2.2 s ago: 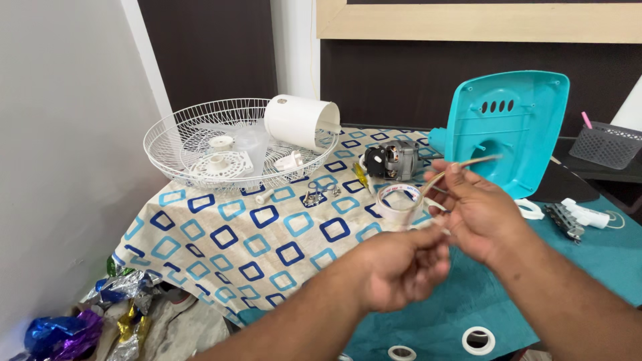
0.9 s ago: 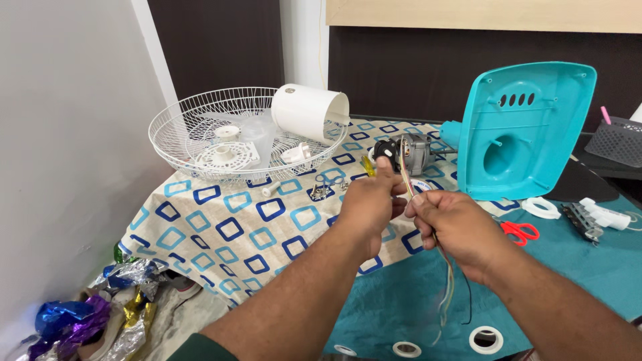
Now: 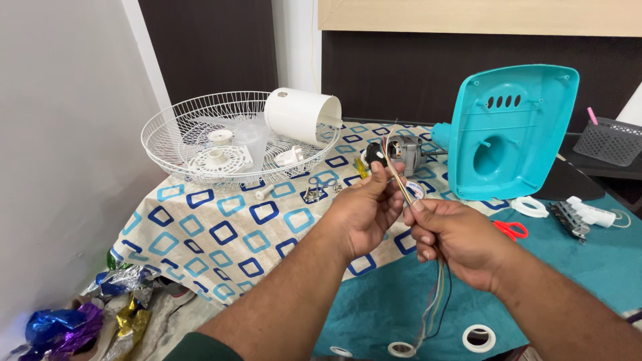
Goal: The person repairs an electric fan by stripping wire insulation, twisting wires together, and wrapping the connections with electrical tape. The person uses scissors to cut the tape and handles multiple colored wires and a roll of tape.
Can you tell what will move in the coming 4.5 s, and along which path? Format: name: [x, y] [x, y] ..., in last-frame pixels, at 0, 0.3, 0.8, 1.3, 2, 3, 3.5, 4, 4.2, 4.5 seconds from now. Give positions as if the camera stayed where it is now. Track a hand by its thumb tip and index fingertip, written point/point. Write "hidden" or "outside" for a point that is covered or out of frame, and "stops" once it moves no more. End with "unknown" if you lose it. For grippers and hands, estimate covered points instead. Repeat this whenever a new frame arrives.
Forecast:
bundle of colored wires: [419, 217] [420, 219] [420, 212] [416, 208] [415, 210] [419, 214] [419, 222] [430, 222] [426, 223] [423, 233]
left hand: [378, 162]/[401, 170] [383, 160]/[404, 167] [381, 163]/[403, 170] [394, 166]/[403, 176] [390, 165]/[394, 179] [387, 170]/[396, 183] [360, 166]/[372, 175] [404, 190]/[422, 200] [402, 194]/[418, 195] [379, 176]/[396, 173]
right hand: [417, 204]/[410, 224] [419, 204]/[411, 221] [419, 199]/[413, 218] [413, 208]/[412, 230] [409, 207]/[409, 230] [412, 212]/[412, 235] [423, 223]/[418, 245] [428, 217]/[420, 237] [426, 223]/[420, 242] [425, 230]/[419, 247]

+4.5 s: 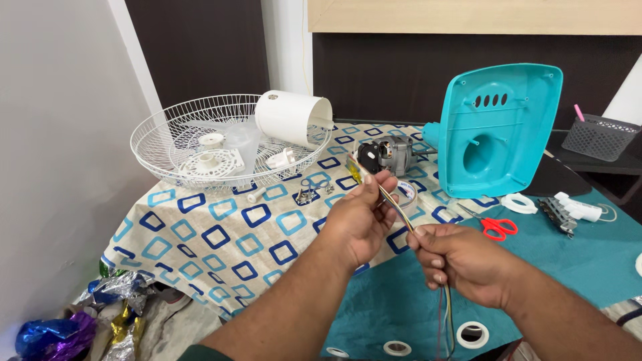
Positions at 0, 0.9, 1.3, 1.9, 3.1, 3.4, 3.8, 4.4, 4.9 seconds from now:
bundle of colored wires: [414, 233] [410, 223] [416, 219] [415, 224] [424, 229] [415, 229] [418, 225] [412, 217] [403, 206]
strip of clear tape: hidden hidden hidden hidden [433, 178] [448, 174] [448, 172] [452, 174] [430, 199]
left hand: [370, 177]/[387, 174] [376, 168]/[389, 171] [381, 169]/[399, 168] [407, 197]/[420, 208] [427, 208]/[437, 217] [424, 206]/[430, 219] [430, 210]/[435, 214] [427, 205]/[429, 211] [417, 196]/[419, 200]
right hand: [416, 230]/[411, 247] [408, 218]/[402, 232] [417, 220]/[414, 232] [417, 218]/[404, 237] [449, 188]/[433, 183] [447, 180]/[437, 171] [449, 184]/[446, 171] [453, 176]/[446, 168] [438, 204]/[434, 196]

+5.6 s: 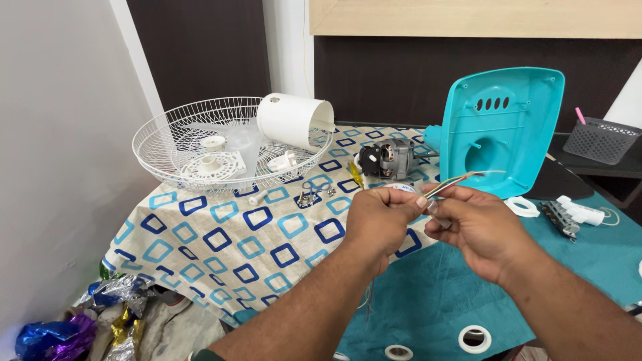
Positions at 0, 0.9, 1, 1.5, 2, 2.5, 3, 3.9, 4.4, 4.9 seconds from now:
bundle of colored wires: [411, 205] [413, 199] [413, 199] [414, 198] [415, 195] [413, 197] [412, 196] [417, 200] [424, 197] [421, 193]
strip of clear tape: [437, 214] [432, 216] [432, 215] [432, 212] [434, 207] [432, 210] [429, 209] [420, 191] [429, 174] [415, 169]
left hand: [425, 200]/[422, 205] [421, 197]/[422, 194] [420, 197]/[420, 191] [421, 197]/[427, 194] [421, 195]/[428, 191] [413, 194]/[413, 190] [411, 191]/[410, 188] [416, 197]/[417, 201] [423, 200]/[420, 200] [420, 192]/[423, 202]
right hand: [434, 203]/[423, 194] [437, 191]/[427, 199] [437, 192]/[428, 200] [437, 190]/[428, 197] [440, 186]/[430, 192] [431, 195]/[422, 199] [430, 199]/[421, 198] [433, 196]/[424, 195] [433, 192]/[429, 196] [434, 195]/[433, 176]

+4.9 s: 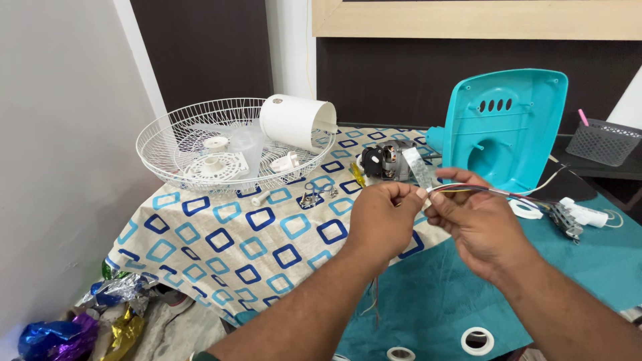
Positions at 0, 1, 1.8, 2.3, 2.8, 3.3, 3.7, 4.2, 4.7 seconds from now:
bundle of colored wires: [425, 195] [428, 198] [423, 191] [419, 190] [419, 198] [415, 215] [405, 223] [404, 231] [410, 229]
strip of clear tape: [419, 170] [424, 186] [432, 214] [431, 212] [435, 211] [423, 212] [429, 220] [425, 222] [434, 221]
left hand: [424, 193]/[427, 203] [433, 198]/[430, 213] [420, 190]/[417, 201] [413, 187]/[406, 194] [417, 193]/[417, 209] [419, 214]/[418, 219] [414, 215]/[414, 228] [414, 217]/[417, 217] [418, 215]/[418, 216]
right hand: [438, 196]/[437, 177] [429, 201]/[419, 183] [435, 195]/[424, 203] [429, 193]/[423, 204] [434, 195]/[430, 208] [425, 214]/[420, 225] [429, 213]/[426, 226] [431, 218]/[425, 225] [437, 209]/[435, 224]

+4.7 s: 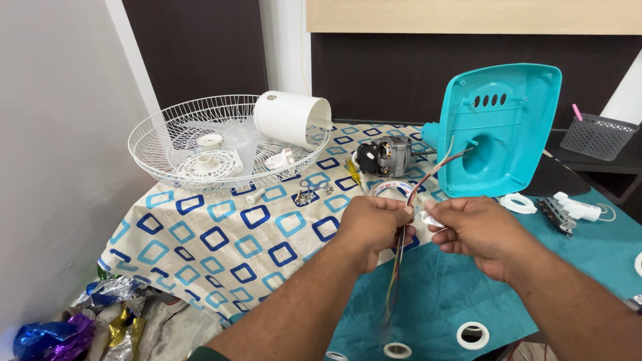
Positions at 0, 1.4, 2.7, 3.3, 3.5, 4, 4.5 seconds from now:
bundle of colored wires: [403, 227] [413, 231] [413, 229] [414, 233] [415, 231] [417, 234] [413, 231]
red-handled scissors: hidden hidden [486, 224] [458, 209] [462, 212] [446, 216] [441, 221]
strip of clear tape: [427, 218] [428, 217] [427, 203] [434, 203] [438, 204] [448, 208] [448, 213]
left hand: [412, 212]/[412, 213] [413, 214]/[419, 221] [406, 201]/[413, 202] [415, 207]/[421, 214] [415, 203]/[422, 209] [418, 207]/[426, 205] [421, 210]/[427, 203]
right hand: [430, 206]/[428, 221] [438, 211]/[439, 223] [495, 233]/[486, 215] [458, 214]/[452, 213] [457, 215]/[450, 221] [442, 216]/[432, 220] [438, 220]/[433, 219]

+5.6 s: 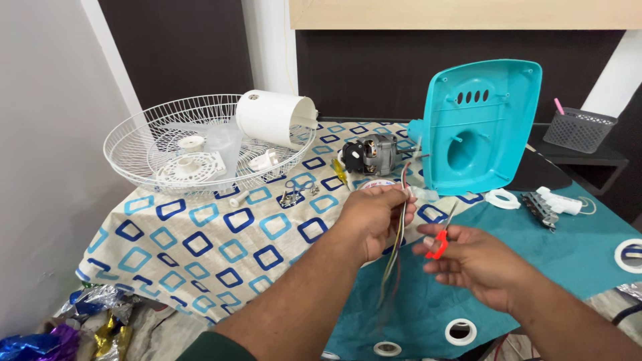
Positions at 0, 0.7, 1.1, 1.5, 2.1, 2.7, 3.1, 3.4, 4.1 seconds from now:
bundle of colored wires: [401, 227] [414, 227] [415, 230] [422, 232] [423, 238] [428, 236] [420, 235] [408, 232] [427, 245]
red-handled scissors: [441, 237] [437, 230] [437, 229] [440, 229] [444, 233] [446, 234] [461, 226] [441, 240] [445, 228]
strip of clear tape: [425, 195] [431, 197] hidden hidden hidden hidden hidden [422, 226] [429, 222]
left hand: [407, 192]/[411, 197] [415, 196]/[417, 196] [420, 198]/[421, 205] [422, 200]/[425, 209] [426, 211]/[426, 218] [427, 209]/[429, 211] [414, 202]/[420, 206] [402, 205]/[407, 208] [427, 224]/[427, 226]
right hand: [432, 240]/[420, 233] [432, 227]/[431, 239] [436, 223]/[428, 232] [438, 223]/[434, 236] [443, 226]/[445, 241] [438, 229]/[442, 240] [447, 228]/[465, 232] [427, 237]/[447, 249] [438, 229]/[455, 235]

